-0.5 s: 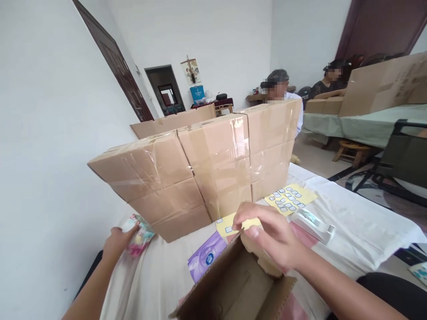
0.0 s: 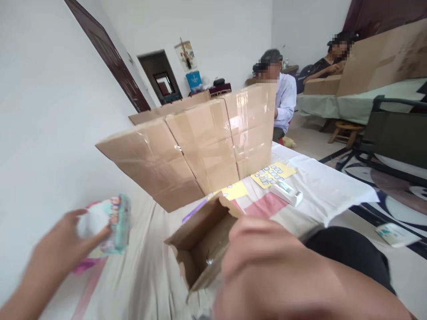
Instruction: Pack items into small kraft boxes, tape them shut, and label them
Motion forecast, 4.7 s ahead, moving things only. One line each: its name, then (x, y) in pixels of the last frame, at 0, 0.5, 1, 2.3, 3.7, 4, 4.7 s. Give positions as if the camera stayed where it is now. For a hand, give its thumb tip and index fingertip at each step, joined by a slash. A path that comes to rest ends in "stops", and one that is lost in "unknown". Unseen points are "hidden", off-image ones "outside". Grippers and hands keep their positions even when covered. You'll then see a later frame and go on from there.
small kraft box: (206, 242) (221, 244) (219, 238) (226, 243) hidden (208, 239) (211, 232)
pink and teal wipes pack with white lid: (103, 228) (139, 224) (201, 219) (223, 220) (216, 234) (216, 234) hidden
right hand: (235, 302)/(216, 293) (229, 201)/(224, 188) (243, 200)/(243, 203) (241, 194)/(250, 204) unknown

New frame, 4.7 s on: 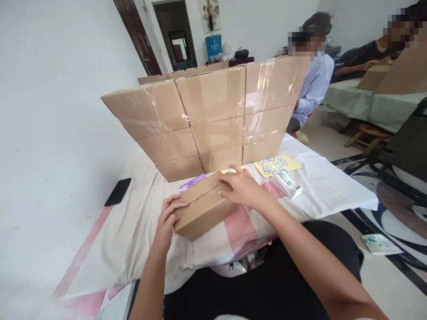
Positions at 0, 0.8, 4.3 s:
small kraft box: (206, 206) (205, 193) (215, 179)
left hand: (176, 213)/(186, 206) (195, 208)/(193, 191) (271, 233)/(283, 226)
right hand: (221, 190)/(217, 181) (282, 166)/(279, 167) (294, 168)/(290, 170)

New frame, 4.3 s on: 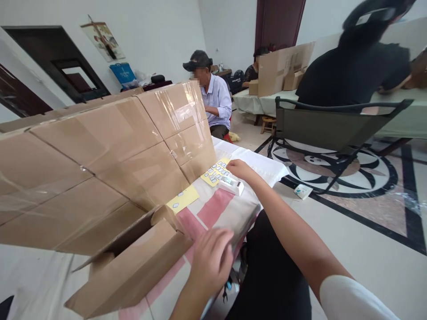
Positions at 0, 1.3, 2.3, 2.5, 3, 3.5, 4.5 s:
left hand: (228, 246)/(236, 231) (235, 197)/(230, 180) (235, 197)/(226, 179) (235, 197)/(225, 178) (235, 197)/(224, 178) (235, 198)/(224, 178) (235, 197)/(221, 178)
right hand: (228, 169)/(227, 172) (222, 173)/(226, 175) (220, 175)/(223, 175) (219, 175)/(223, 175) (218, 173)/(223, 175) (219, 172)/(222, 176) (222, 173)/(225, 176)

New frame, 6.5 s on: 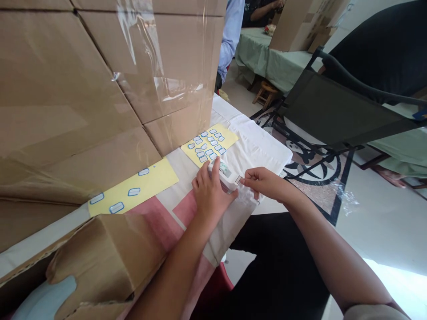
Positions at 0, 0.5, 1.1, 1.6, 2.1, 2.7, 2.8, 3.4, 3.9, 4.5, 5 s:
small kraft box: (83, 271) (83, 271) (83, 271) (83, 271) (83, 271) (83, 271) (83, 271) (83, 271) (77, 274) (141, 226) (164, 239)
strip of clear tape: hidden hidden hidden hidden hidden (246, 184) (251, 180) hidden outside outside (49, 305)
left hand: (233, 188)/(217, 158) (233, 187)/(217, 158) (233, 188)/(217, 159) (234, 187)/(216, 159) (232, 186)/(217, 159) (233, 186)/(216, 158) (233, 187)/(220, 159) outside unknown
right hand: (235, 183)/(251, 187) (237, 187)/(247, 189) (239, 188)/(248, 189) (235, 184)/(246, 188) (237, 185)/(245, 189) (246, 192)/(253, 194) (248, 182)/(257, 186) unknown

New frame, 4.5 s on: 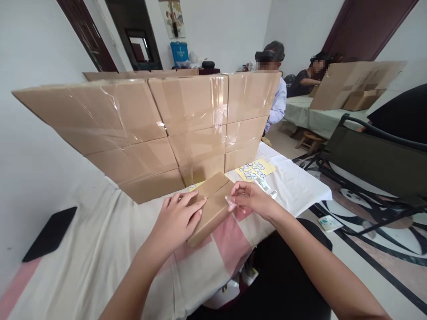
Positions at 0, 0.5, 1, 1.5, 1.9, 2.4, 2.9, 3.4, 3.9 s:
small kraft box: (208, 207) (216, 218) (216, 215) (214, 218) (212, 218) (211, 217) (210, 217) (209, 214) (212, 213)
strip of clear tape: (230, 204) (205, 198) (208, 202) (202, 200) (204, 201) (205, 199) (206, 199) (205, 199) (208, 204)
left hand: (197, 206)/(206, 201) (208, 210)/(203, 193) (205, 206)/(201, 190) (206, 206)/(199, 188) (202, 204)/(197, 190) (204, 206)/(196, 187) (204, 206)/(196, 184) (202, 206)/(196, 185) (205, 208)/(199, 186)
right hand: (226, 198)/(232, 196) (201, 196)/(208, 190) (200, 200)/(205, 192) (195, 199)/(200, 190) (196, 201)/(198, 192) (197, 199)/(202, 193) (199, 200)/(204, 196) (197, 200)/(213, 201) (226, 222)/(240, 212)

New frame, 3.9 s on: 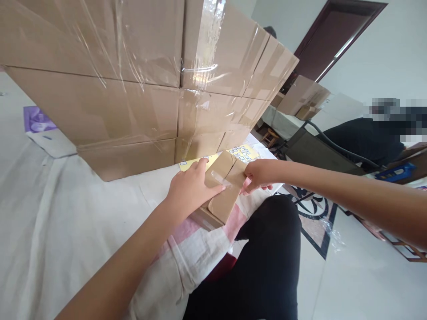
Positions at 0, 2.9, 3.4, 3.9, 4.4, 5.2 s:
small kraft box: (219, 191) (229, 185) stops
small blue-bordered label sticker: hidden (236, 156) (240, 173) (238, 176) stops
left hand: (222, 185)/(208, 163) (262, 219)/(272, 213) (229, 198)/(224, 171) stops
right hand: (242, 198)/(253, 189) (239, 155)/(235, 154) (240, 172)/(238, 171) (236, 177)/(240, 178) (235, 178)/(240, 178) (233, 181)/(243, 180)

